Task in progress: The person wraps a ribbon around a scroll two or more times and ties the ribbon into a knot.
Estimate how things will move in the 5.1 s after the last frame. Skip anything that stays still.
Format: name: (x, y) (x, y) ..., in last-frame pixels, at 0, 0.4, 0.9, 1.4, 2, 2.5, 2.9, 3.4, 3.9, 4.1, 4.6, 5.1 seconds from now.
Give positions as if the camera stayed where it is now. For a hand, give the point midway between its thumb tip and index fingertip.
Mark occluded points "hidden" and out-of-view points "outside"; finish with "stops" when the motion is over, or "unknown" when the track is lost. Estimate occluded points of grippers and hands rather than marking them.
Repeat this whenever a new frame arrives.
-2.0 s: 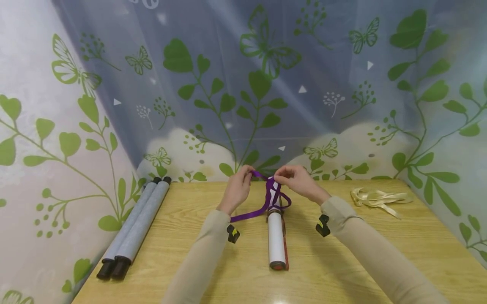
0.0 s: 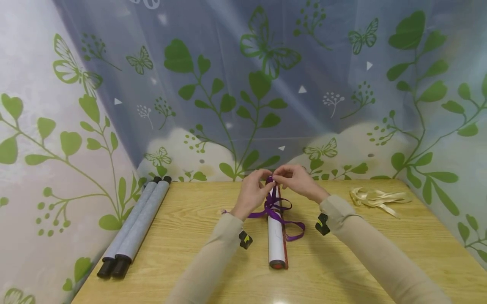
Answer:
left hand: (272, 177) (266, 176) (265, 177) (263, 177) (264, 177) (263, 177) (264, 177) (264, 178) (263, 179) (262, 181) (253, 186) (251, 188)
right hand: (272, 176) (272, 184) (266, 205) (277, 209) (281, 202) (274, 201) (279, 198) (277, 203) (278, 201) (279, 198) stops

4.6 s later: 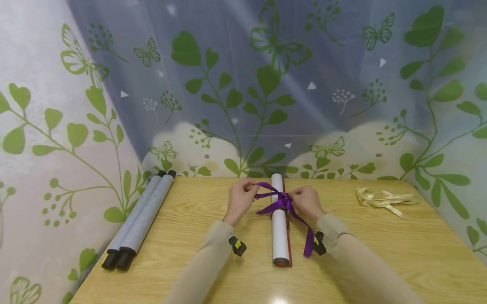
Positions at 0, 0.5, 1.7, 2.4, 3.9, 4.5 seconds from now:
left hand: (258, 183) (256, 185) (242, 219) (239, 211) (275, 209) (279, 207)
right hand: (287, 193) (284, 195) (302, 199) (301, 194) (293, 201) (287, 209)

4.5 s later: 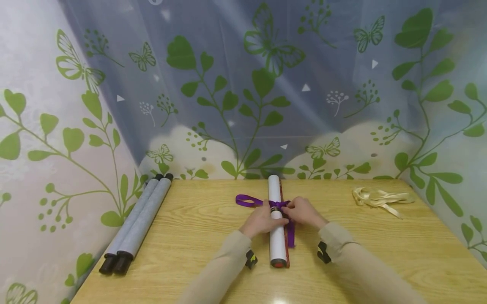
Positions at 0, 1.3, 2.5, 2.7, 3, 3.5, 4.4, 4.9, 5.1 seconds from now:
white scroll with red edge: (276, 219) (250, 219) (210, 218) (201, 217) (191, 217) (180, 215) (170, 213) stops
purple ribbon: (277, 205) (255, 207) (215, 206) (206, 206) (197, 205) (186, 204) (178, 202) (182, 203) (188, 204)
left hand: (276, 208) (251, 209) (212, 211) (203, 211) (194, 211) (185, 211) (175, 208) (179, 201) (188, 199)
right hand: (284, 210) (281, 205) (303, 207) (303, 207) (303, 207) (302, 209) (299, 197) (305, 196) (310, 198)

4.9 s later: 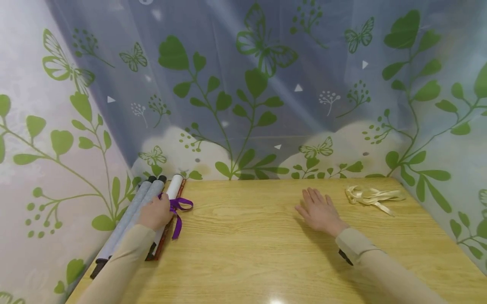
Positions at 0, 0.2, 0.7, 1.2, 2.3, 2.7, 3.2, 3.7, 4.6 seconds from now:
cream ribbon: (372, 197) (372, 197) (372, 197) (377, 197) (343, 201) (294, 218) (286, 203) (286, 195) (290, 208)
left hand: (173, 203) (182, 201) (215, 199) (227, 197) (265, 202) (276, 201) (250, 200) (223, 193) (193, 194)
right hand: (299, 196) (304, 198) (326, 191) (334, 196) (291, 191) (271, 196) (295, 183) (332, 172) (369, 165)

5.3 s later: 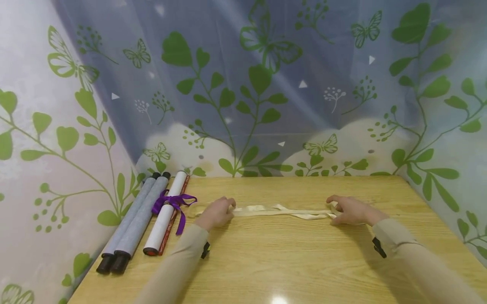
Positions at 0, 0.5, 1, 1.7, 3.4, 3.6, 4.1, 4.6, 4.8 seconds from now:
cream ribbon: (283, 211) (288, 212) (289, 210) (289, 211) (293, 216) (291, 216) (290, 220) stops
left hand: (235, 209) (208, 209) (213, 205) (218, 210) (222, 214) (225, 212) (226, 214) (223, 216) (222, 218)
right hand: (324, 208) (361, 201) (360, 202) (351, 209) (361, 211) (339, 214) (338, 221) stops

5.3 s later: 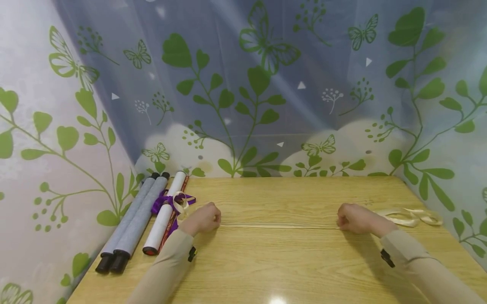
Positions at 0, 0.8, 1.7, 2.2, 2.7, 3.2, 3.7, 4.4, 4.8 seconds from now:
grey double scroll with black ends: (136, 218) (136, 218) (136, 218) (136, 218) (137, 217) (137, 217) (138, 216) (148, 204) (171, 202)
left hand: (219, 221) (216, 209) (188, 209) (164, 210) (146, 216) (144, 218) (144, 214) (149, 204) (171, 199)
right hand: (335, 225) (326, 205) (328, 198) stops

